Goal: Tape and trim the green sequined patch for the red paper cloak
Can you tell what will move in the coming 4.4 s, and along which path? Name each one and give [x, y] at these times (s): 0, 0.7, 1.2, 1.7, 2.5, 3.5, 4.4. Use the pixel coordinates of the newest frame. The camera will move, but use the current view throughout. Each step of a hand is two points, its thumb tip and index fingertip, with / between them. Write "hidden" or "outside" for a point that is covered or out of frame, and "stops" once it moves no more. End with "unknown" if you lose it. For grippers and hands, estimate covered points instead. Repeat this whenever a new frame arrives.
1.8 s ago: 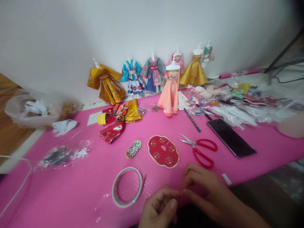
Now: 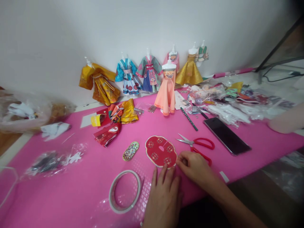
left hand: [180, 189]/[180, 177] [180, 189]/[181, 178] [179, 188]/[181, 177] [182, 188]/[181, 177] [183, 188]/[181, 177] [182, 187]/[182, 175] [173, 188]/[178, 182]
right hand: [180, 160]/[181, 166] [180, 161]/[181, 166] [180, 160]/[181, 166] [180, 162]/[181, 166] [180, 160]/[181, 165] [178, 158]/[180, 161] [184, 168]/[172, 166]

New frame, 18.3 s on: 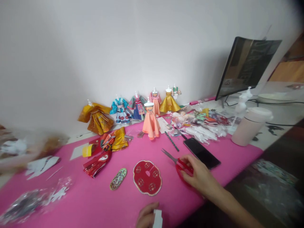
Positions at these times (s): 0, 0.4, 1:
red-handled scissors: [181, 166] [183, 192] [181, 197]
right hand: [182, 172]/[179, 164] [172, 207]/[167, 185] [174, 206]/[173, 188]

